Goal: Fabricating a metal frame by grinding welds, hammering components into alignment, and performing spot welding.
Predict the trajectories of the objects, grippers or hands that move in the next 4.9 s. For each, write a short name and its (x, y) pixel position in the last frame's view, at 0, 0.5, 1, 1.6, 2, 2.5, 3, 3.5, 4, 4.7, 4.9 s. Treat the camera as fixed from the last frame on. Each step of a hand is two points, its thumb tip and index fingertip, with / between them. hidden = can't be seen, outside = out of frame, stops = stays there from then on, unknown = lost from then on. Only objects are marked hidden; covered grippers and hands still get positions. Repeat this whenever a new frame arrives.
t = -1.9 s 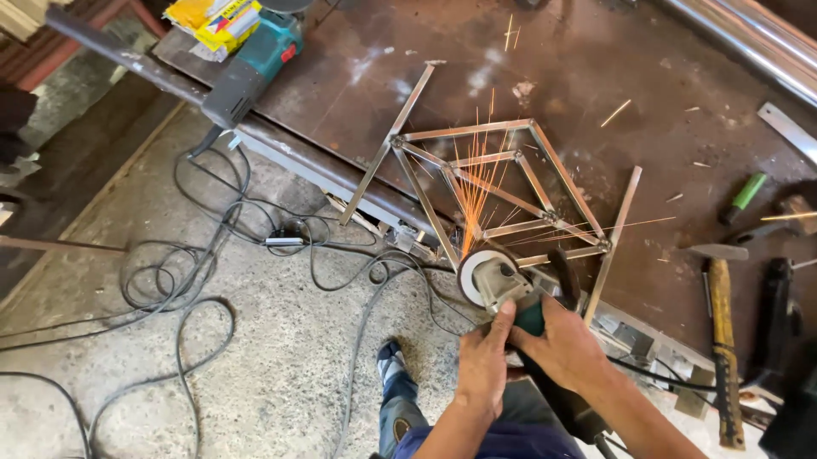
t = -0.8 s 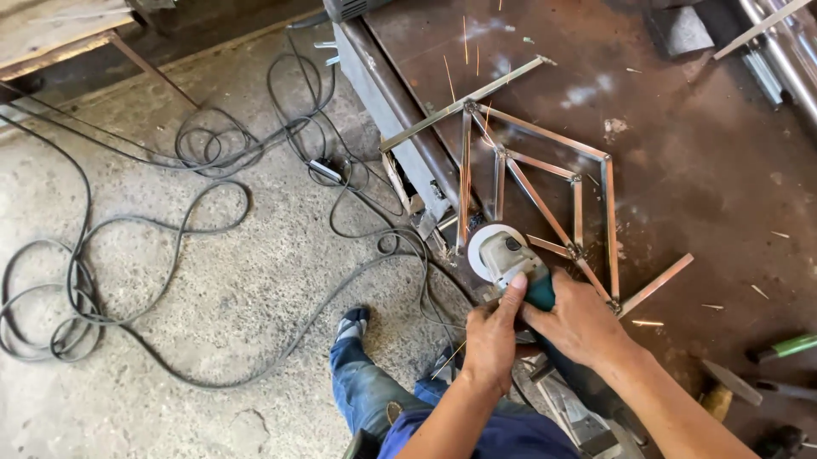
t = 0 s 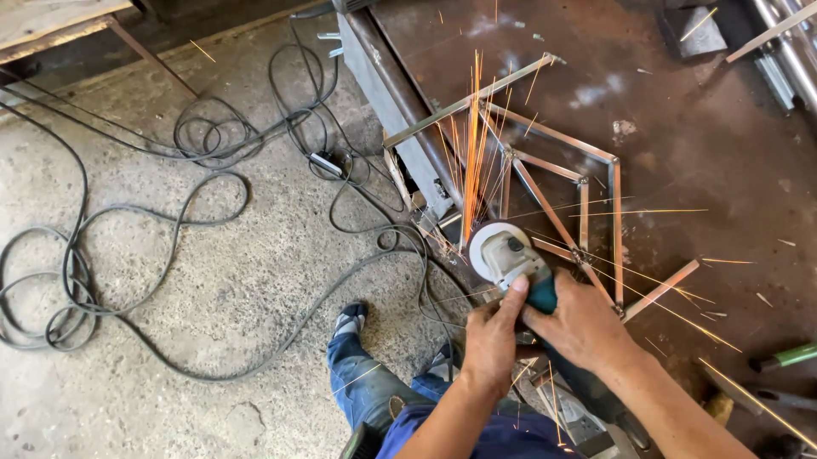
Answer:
teal angle grinder with white-backed sanding disc: (541, 295) (539, 293) (548, 299) (553, 302) (554, 302) (554, 303) (551, 323) (559, 336) (578, 290) (573, 275) (571, 275)
left hand: (515, 284)/(529, 304) (515, 276)/(529, 296) (519, 277)/(541, 305) (523, 282)/(548, 309) (523, 281)/(548, 309) (526, 279)/(547, 303) (528, 290)/(539, 331) (541, 302)/(544, 345) (566, 283)/(565, 299) (558, 269)/(569, 288) (556, 269)/(570, 287)
right hand: (529, 315)/(553, 305) (526, 310)/(556, 307) (534, 318)/(563, 317) (541, 323)/(566, 320) (541, 322)/(569, 320) (539, 323)/(559, 317) (533, 333)/(546, 335) (539, 359)/(560, 347) (564, 320)/(588, 291) (559, 304)/(585, 274) (555, 307)/(585, 276)

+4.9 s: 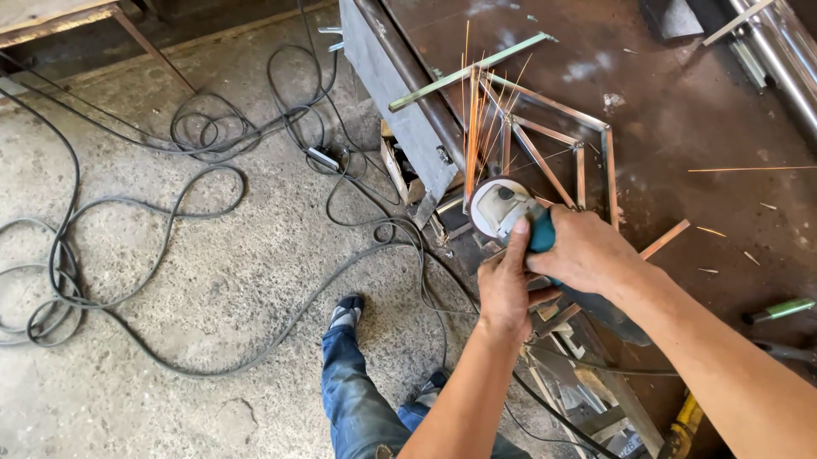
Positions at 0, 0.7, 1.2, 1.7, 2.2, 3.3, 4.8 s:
teal angle grinder with white-backed sanding disc: (540, 232) (538, 239) (539, 240) (545, 248) (545, 245) (563, 321) (532, 329)
left hand: (524, 219)/(539, 245) (520, 224)/(536, 252) (526, 224)/(540, 251) (531, 227)/(539, 257) (533, 228)/(541, 258) (543, 279)/(558, 329) (521, 285)/(529, 340)
right hand: (525, 265)/(555, 238) (525, 268)/(556, 241) (530, 266)/(557, 237) (532, 277)/(560, 250) (525, 278)/(562, 257) (534, 337)/(553, 338) (499, 339)/(524, 347)

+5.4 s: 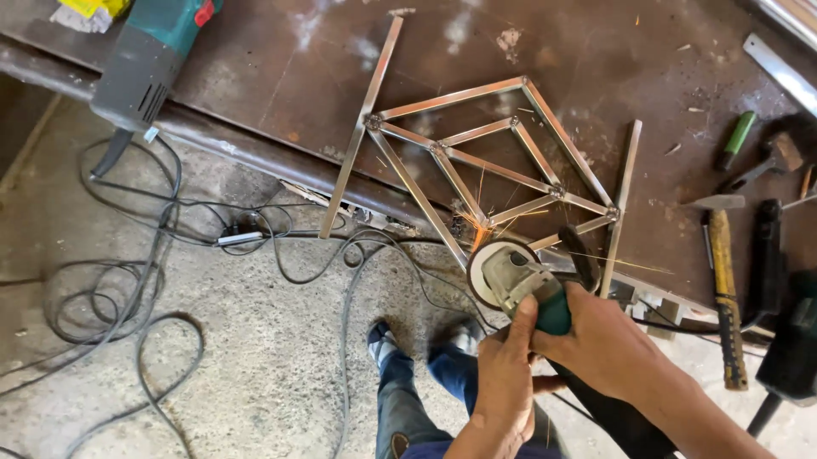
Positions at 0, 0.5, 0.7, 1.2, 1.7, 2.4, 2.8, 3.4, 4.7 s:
teal angle grinder with white-backed sanding disc: (553, 316) (539, 353) (512, 354) (471, 357) (468, 360) (466, 362) (469, 363) (463, 360) (480, 367)
left hand: (526, 301)/(560, 327) (525, 323)/(539, 352) (512, 326)/(515, 355) (466, 323)/(472, 371) (460, 327)/(466, 367) (463, 334)/(468, 364) (466, 338)/(464, 370) (461, 328)/(462, 365) (470, 329)/(480, 384)
right hand: (534, 341)/(561, 322) (507, 366)/(536, 352) (481, 364)/(511, 349) (441, 359)/(481, 350) (438, 360)/(481, 352) (436, 358)/(472, 356) (439, 367)/(476, 358) (436, 355)/(469, 358) (442, 372)/(473, 369)

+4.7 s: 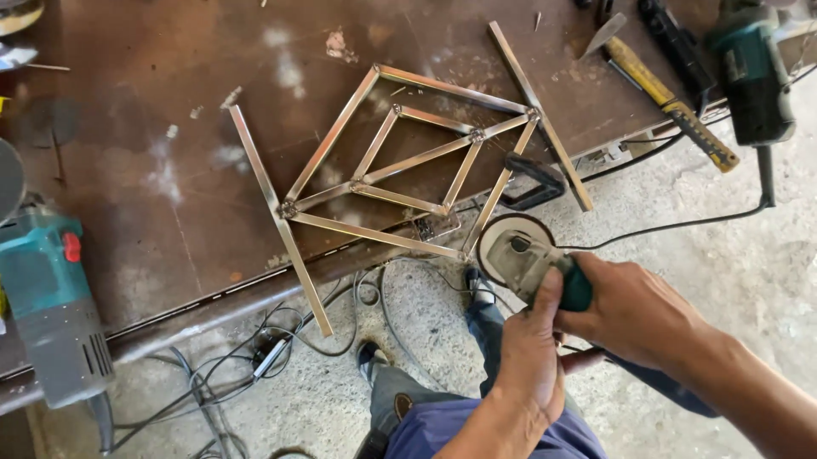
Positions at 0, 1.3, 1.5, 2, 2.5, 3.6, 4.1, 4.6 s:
teal angle grinder with white-backed sanding disc: (574, 289) (562, 283) (573, 282) (564, 288) (571, 295) (562, 289) (560, 281) (574, 286)
left hand: (547, 276)/(586, 302) (534, 273)/(579, 293) (543, 272)/(586, 296) (535, 277)/(578, 304) (540, 279)/(585, 307) (535, 281)/(575, 292) (536, 279)/(574, 288) (547, 278)/(589, 294)

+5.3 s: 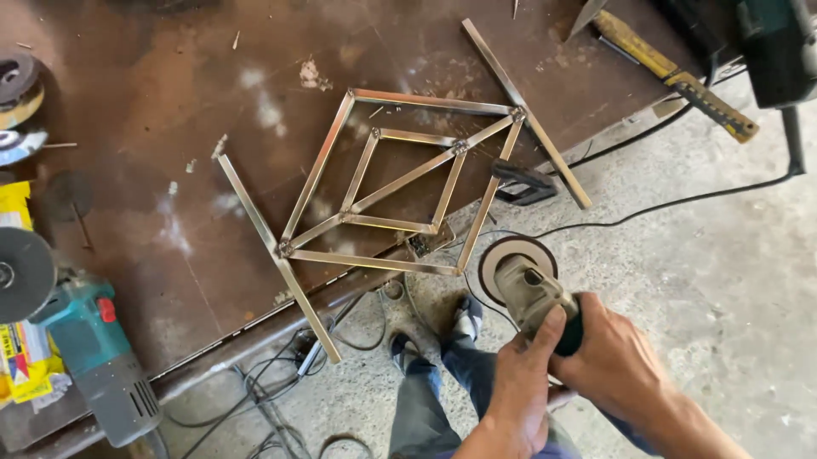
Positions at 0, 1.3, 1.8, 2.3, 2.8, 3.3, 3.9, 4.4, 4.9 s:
teal angle grinder with white-backed sanding disc: (568, 330) (519, 331) (517, 329) (525, 327) (519, 327) (475, 308) (403, 258) (407, 254) (410, 252)
left hand: (554, 313)/(570, 325) (511, 315)/(523, 325) (508, 317)/(520, 327) (515, 316)/(526, 328) (508, 319)/(519, 329) (444, 288)/(476, 320) (363, 250)/(417, 271) (369, 243)/(418, 266) (369, 246)/(421, 268)
right hand: (547, 348)/(572, 322) (508, 339)/(527, 322) (505, 341)/(525, 329) (510, 346)/(531, 321) (504, 343)/(526, 323) (456, 326)/(488, 312) (396, 279)/(432, 262) (397, 274)/(432, 261) (402, 274)/(434, 262)

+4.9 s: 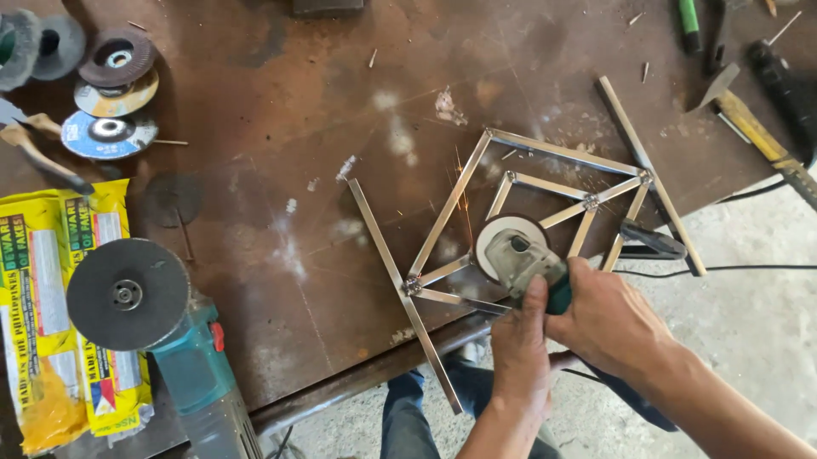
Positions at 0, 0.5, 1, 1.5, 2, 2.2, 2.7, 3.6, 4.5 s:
teal angle grinder with white-backed sanding disc: (558, 293) (558, 302) (532, 331) (537, 335) (543, 338) (542, 343) (545, 349) (548, 347) (543, 336)
left hand: (532, 285)/(565, 309) (532, 285)/(562, 313) (505, 291)/(528, 338) (511, 290)/(528, 347) (515, 300)/(524, 351) (516, 303)/(522, 351) (517, 310)/(518, 353) (521, 304)/(539, 351) (512, 301)/(545, 341)
right hand: (542, 313)/(573, 304) (538, 326)/(559, 312) (513, 340)/(542, 353) (511, 337)/(536, 355) (517, 346)/(539, 362) (516, 350)/(537, 363) (522, 357)/(541, 364) (524, 352)/(555, 356) (521, 347)/(553, 351)

